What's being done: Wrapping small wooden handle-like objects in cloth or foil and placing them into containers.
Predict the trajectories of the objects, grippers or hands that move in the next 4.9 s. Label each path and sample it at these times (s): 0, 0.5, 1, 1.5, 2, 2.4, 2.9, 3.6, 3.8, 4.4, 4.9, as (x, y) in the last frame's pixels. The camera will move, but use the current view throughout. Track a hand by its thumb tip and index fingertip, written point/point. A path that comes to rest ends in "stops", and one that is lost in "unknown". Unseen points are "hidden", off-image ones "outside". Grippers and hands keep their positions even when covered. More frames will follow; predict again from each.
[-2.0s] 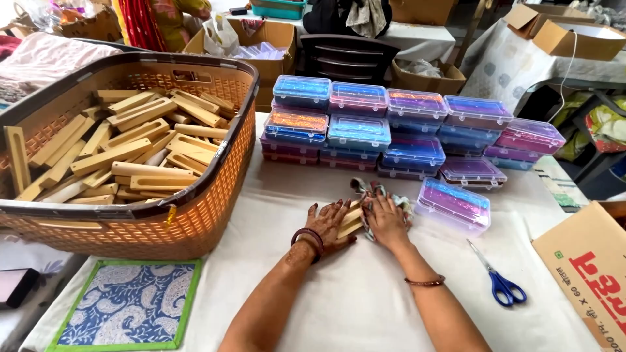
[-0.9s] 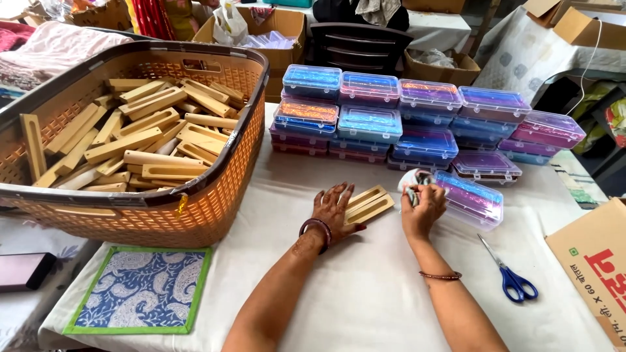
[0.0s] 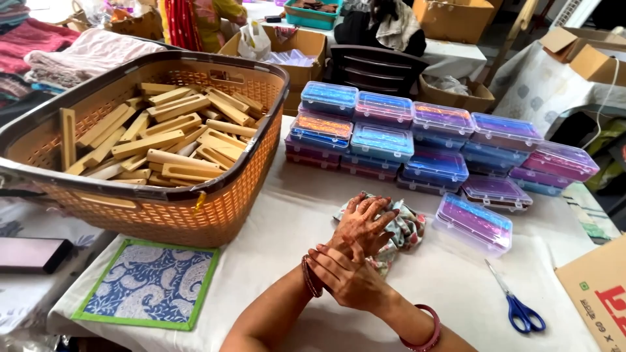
floral cloth rag: (396, 227) (390, 221) (382, 223) (401, 202) (394, 203) (370, 215) (392, 207) (382, 213) (364, 215) (367, 206) (393, 212)
slotted wooden block: (367, 222) (361, 225) (367, 223) (374, 221) (368, 216) (369, 218) (371, 221) (363, 211) (360, 208) (354, 200) (342, 189)
slotted wooden block: (377, 225) (366, 230) (404, 203) (385, 211) (364, 224) (373, 222) (384, 220) (369, 226) (364, 228) (350, 234) (350, 234)
left hand: (393, 237)/(397, 210) (365, 244)/(359, 207) (361, 235)/(360, 198) (368, 237)/(365, 221) (368, 243)/(360, 198) (363, 240)/(359, 215) (366, 236)/(362, 222) (363, 232)/(354, 214) (352, 219)/(352, 212) (342, 200)/(355, 211) (339, 197)/(339, 189)
right hand: (327, 271)/(312, 255) (394, 229)/(393, 217) (375, 229)/(372, 220) (403, 207)/(416, 200) (414, 200)/(406, 189) (366, 229)/(361, 220) (393, 213)/(396, 205) (386, 219)/(384, 221) (357, 244)/(359, 236) (352, 242)/(352, 221) (411, 213)/(407, 212)

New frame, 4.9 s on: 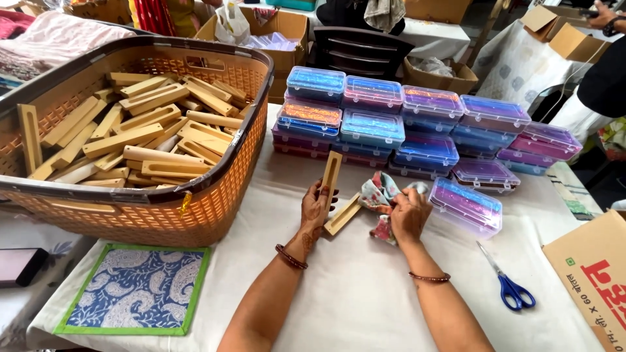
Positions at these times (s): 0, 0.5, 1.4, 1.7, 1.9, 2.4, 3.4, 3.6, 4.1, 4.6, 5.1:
floral cloth rag: (381, 200) (370, 212) (373, 219) (380, 217) (368, 215) (365, 216) (376, 223) (368, 229) (365, 227) (400, 212) (386, 209)
slotted wooden block: (330, 179) (354, 210) (363, 201) (342, 201) (341, 203) (332, 203) (359, 204) (359, 201) (362, 198) (356, 198) (357, 201)
slotted wooden block: (344, 213) (344, 213) (344, 213) (344, 213) (344, 213) (344, 213) (368, 219) (374, 209) (383, 202) (373, 208) (379, 207)
left hand: (327, 187)/(326, 179) (351, 204)/(362, 213) (350, 202)/(357, 206) (340, 206)/(335, 198) (344, 208)/(337, 200) (350, 230)/(352, 204) (371, 239)/(359, 196) (360, 250)/(353, 192) (362, 245)/(356, 191) (356, 227)/(353, 204) (349, 216)/(347, 207)
right hand: (399, 200)/(395, 199) (365, 209)/(373, 198) (351, 221)/(351, 219) (385, 208)/(383, 201) (360, 230)/(358, 222) (354, 229)/(353, 214) (369, 216)/(373, 212) (357, 227)/(358, 222) (359, 227)/(358, 218) (402, 199)/(404, 193) (383, 204)/(384, 196)

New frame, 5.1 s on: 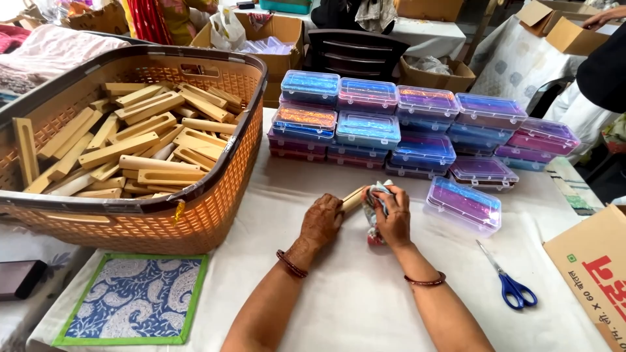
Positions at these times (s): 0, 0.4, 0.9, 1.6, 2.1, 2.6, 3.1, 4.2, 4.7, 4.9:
floral cloth rag: (378, 205) (368, 200) (375, 203) (359, 206) (367, 200) (380, 207) (373, 213) (373, 201) (379, 204) (360, 203)
slotted wooden block: (349, 198) (341, 208) (352, 210) hidden hidden (354, 212) hidden (358, 199) (361, 194) (358, 191)
slotted wooden block: (353, 204) (349, 216) (355, 216) hidden hidden (360, 216) hidden (357, 203) (357, 198) (356, 194)
left hand: (342, 214)/(340, 205) (346, 227)/(340, 182) (348, 230)/(349, 203) (343, 216)/(347, 212) (352, 230)/(351, 188) (349, 230)/(348, 181) (359, 229)/(364, 201) (344, 200)/(355, 198) (348, 203)/(353, 195) (351, 217)/(350, 199)
right hand: (374, 201)/(376, 193) (358, 209)/(362, 196) (371, 202)/(375, 195) (351, 216)/(353, 204) (364, 209)/(366, 199) (372, 200)/(377, 191) (370, 198)/(377, 200) (364, 203)/(378, 189) (379, 193)/(385, 181) (364, 202)/(373, 193)

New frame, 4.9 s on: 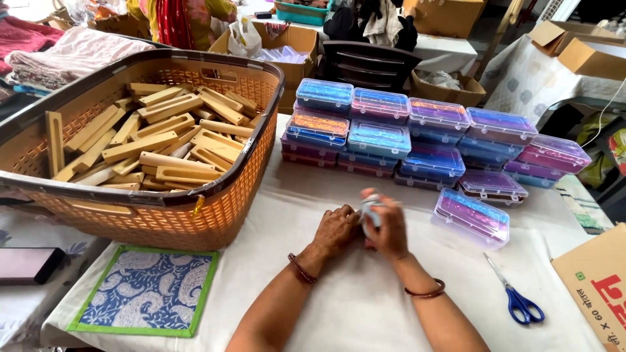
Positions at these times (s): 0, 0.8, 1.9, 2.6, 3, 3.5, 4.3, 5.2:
floral cloth rag: (370, 213) (365, 202) (402, 225) (389, 211) (378, 216) (392, 216) (392, 210) (369, 216)
slotted wooden block: (368, 201) (358, 186) (379, 228) (364, 226) (357, 222) (368, 219) (364, 209) (352, 223)
slotted wooden block: (372, 204) (366, 188) (382, 233) (367, 230) (360, 226) (370, 223) (367, 213) (354, 227)
left hand: (360, 227)/(360, 208) (348, 199)/(351, 194) (371, 226)/(377, 223) (360, 217)/(370, 216) (348, 210)/(363, 211) (357, 221)/(364, 214) (348, 212)/(359, 208) (353, 234)/(348, 198)
right hand: (374, 212)/(383, 204) (366, 219)/(365, 205) (408, 202)/(412, 195) (384, 205)/(390, 191) (378, 217)/(378, 203) (401, 198)/(403, 191) (386, 210)/(397, 194) (362, 222)/(367, 205)

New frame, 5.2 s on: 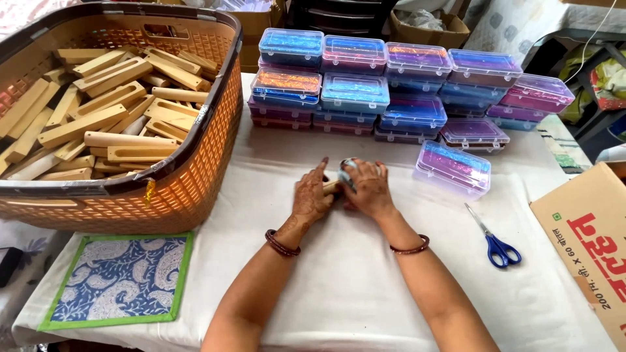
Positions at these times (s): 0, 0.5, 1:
floral cloth rag: (349, 176) (333, 178) (340, 169)
slotted wooden block: (333, 184) (360, 172) (364, 171)
slotted wooden block: (335, 189) (364, 176) (368, 175)
right hand: (343, 182)/(346, 164) (333, 188)/(330, 167) (350, 180)/(342, 164)

